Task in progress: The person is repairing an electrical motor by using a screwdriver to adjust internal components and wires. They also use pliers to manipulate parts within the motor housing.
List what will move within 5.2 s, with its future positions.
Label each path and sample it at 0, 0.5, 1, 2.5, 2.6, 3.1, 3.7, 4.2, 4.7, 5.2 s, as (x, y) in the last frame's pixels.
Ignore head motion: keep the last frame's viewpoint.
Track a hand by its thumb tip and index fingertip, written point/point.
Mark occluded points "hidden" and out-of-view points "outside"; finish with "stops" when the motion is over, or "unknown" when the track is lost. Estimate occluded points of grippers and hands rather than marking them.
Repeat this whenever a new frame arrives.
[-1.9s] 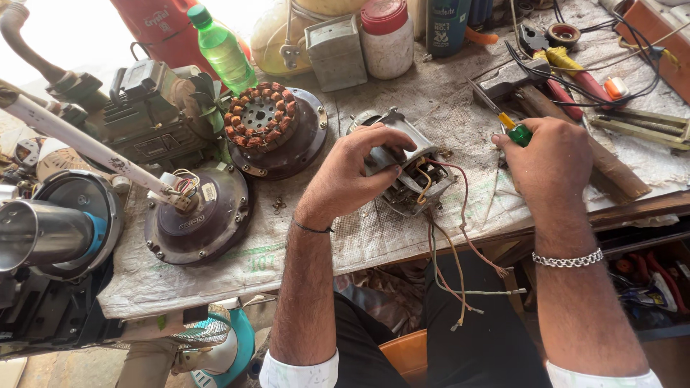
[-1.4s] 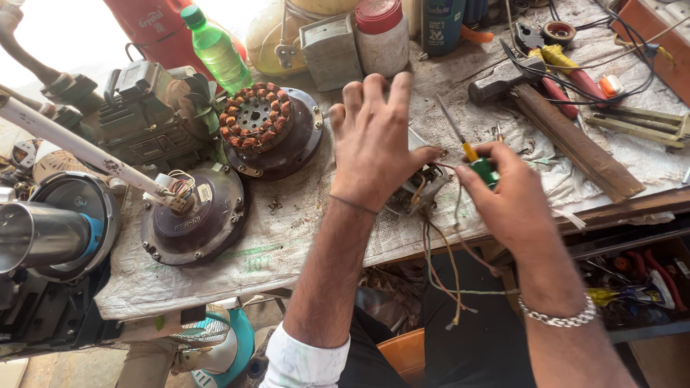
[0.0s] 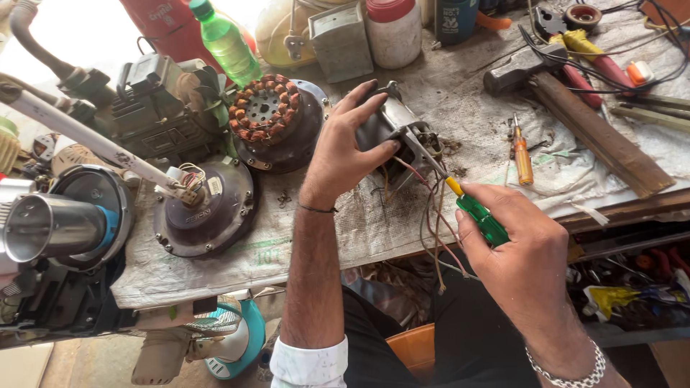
green-handled screwdriver: (456, 189) (447, 187) (445, 188) (441, 186) (441, 185) (441, 187) (439, 187) (449, 182) (443, 158) (452, 175)
left hand: (392, 147)/(384, 93) (399, 150)/(385, 101) (401, 153)/(384, 103) (402, 155)/(397, 119) (404, 158)/(397, 118) (414, 170)/(395, 121) (421, 173)/(394, 119) (430, 151)/(403, 121) (435, 147)/(416, 119) (435, 146)/(416, 118)
right hand: (461, 213)/(467, 182) (452, 210)/(456, 181) (450, 209)/(454, 182) (447, 208)/(445, 178) (447, 207)/(445, 177) (447, 209)/(446, 181) (449, 208)/(447, 181) (462, 198)/(447, 176) (458, 188)/(451, 157) (475, 191)/(463, 175)

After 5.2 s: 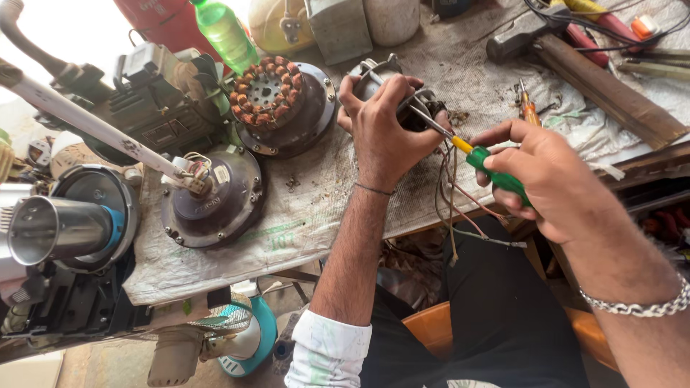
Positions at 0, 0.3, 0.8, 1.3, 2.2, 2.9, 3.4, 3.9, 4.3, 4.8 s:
green-handled screwdriver: (461, 144) (458, 146) (463, 144) (462, 146) (463, 144) (463, 126) (468, 135) stops
right hand: (486, 159)/(473, 145) (480, 158)/(463, 146) (469, 164)/(466, 135) (480, 157)/(462, 141) (477, 155)/(460, 138) (476, 157)/(476, 134) (473, 154)/(486, 137) (480, 156)/(490, 137) (475, 160)/(486, 139) (478, 161)/(487, 139)

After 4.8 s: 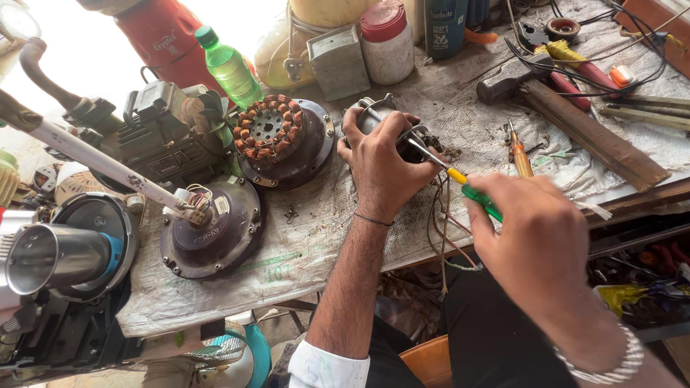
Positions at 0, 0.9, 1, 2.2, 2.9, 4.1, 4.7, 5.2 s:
left hand: (436, 158)/(416, 125) (431, 155)/(414, 125) (431, 156)/(413, 124) (430, 154)/(413, 120) (430, 155)/(411, 120) (430, 155)/(412, 126) (452, 157)/(411, 136) (453, 158)/(412, 135)

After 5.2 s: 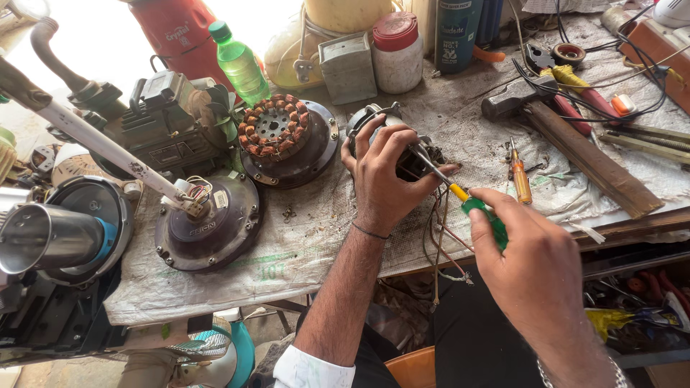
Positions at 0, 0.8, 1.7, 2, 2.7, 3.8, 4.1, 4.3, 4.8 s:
small metal electric motor with wires: (402, 147) (399, 147) (401, 148) (399, 148) (396, 149) (386, 146) (386, 145) (386, 148) (394, 152)
green-handled screwdriver: (459, 193) (456, 195) (458, 194) (457, 193) (480, 191) (405, 159) (406, 165) (405, 158) (471, 147)
left hand: (454, 171)/(416, 146) (452, 172)/(414, 148) (452, 173)/(414, 150) (451, 173)/(414, 145) (449, 176)/(405, 134) (433, 177)/(392, 113) (431, 174)/(391, 114) (432, 177)/(391, 116) (445, 183)/(391, 116)
right hand: (469, 217)/(476, 190) (463, 222)/(467, 192) (465, 222)/(473, 190) (465, 219)/(473, 190) (462, 200)/(482, 176) (406, 158)/(414, 145) (404, 158)/(414, 145) (404, 158)/(412, 146) (456, 142)/(465, 136)

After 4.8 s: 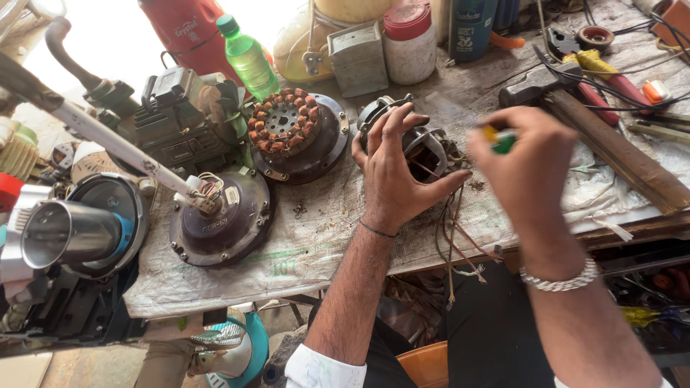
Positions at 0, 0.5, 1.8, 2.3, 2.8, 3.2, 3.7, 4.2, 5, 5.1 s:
small metal electric motor with wires: (411, 142) (410, 142) (397, 156) (395, 155) (405, 140) (397, 123) (399, 123) (412, 135) stops
green-handled screwdriver: (494, 136) (511, 134) (535, 166) (523, 155) (500, 146) (509, 141) (513, 141) (481, 183) (463, 190) (462, 190)
left hand: (465, 174)/(408, 103) (440, 169)/(394, 96) (427, 218)/(353, 118) (434, 202)/(376, 117) (431, 191)/(385, 95) (416, 121)/(379, 78) (419, 123)/(377, 79) (441, 180)/(394, 98) (454, 183)/(403, 110) (455, 182)/(404, 110)
right hand: (477, 130)/(487, 123) (494, 147)/(508, 131) (490, 168)/(493, 169) (507, 178)/(524, 158) (502, 174)/(510, 141) (513, 167)/(517, 140) (518, 167)/(524, 140) (485, 210)/(507, 184) (476, 216)/(470, 189) (475, 216)/(468, 190)

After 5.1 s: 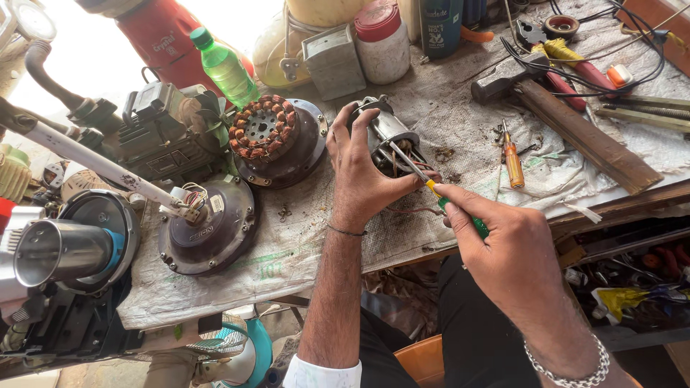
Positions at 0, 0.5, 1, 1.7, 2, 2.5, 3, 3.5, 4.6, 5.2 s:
green-handled screwdriver: (433, 185) (434, 186) (437, 185) (433, 146) stops
pliers with red and yellow handles: (554, 56) (554, 56) (554, 56) (554, 56) (554, 56) (552, 36) outside outside (417, 119) (420, 92)
left hand: (430, 178)/(376, 112) (430, 176)/(377, 112) (428, 177)/(389, 124) (422, 179)/(387, 122) (416, 182)/(386, 122) (416, 177)/(384, 118) (417, 179)/(382, 113) (418, 181)/(352, 103) (415, 186)/(331, 113) (415, 183)/(340, 114)
right hand: (446, 209)/(438, 185) (449, 202)/(437, 184) (440, 206)/(439, 176) (533, 144)/(546, 128) (569, 65)/(566, 58) (562, 55)/(574, 49) outside (486, 10)/(480, 5) (431, 111)/(425, 101) (432, 107)/(417, 94)

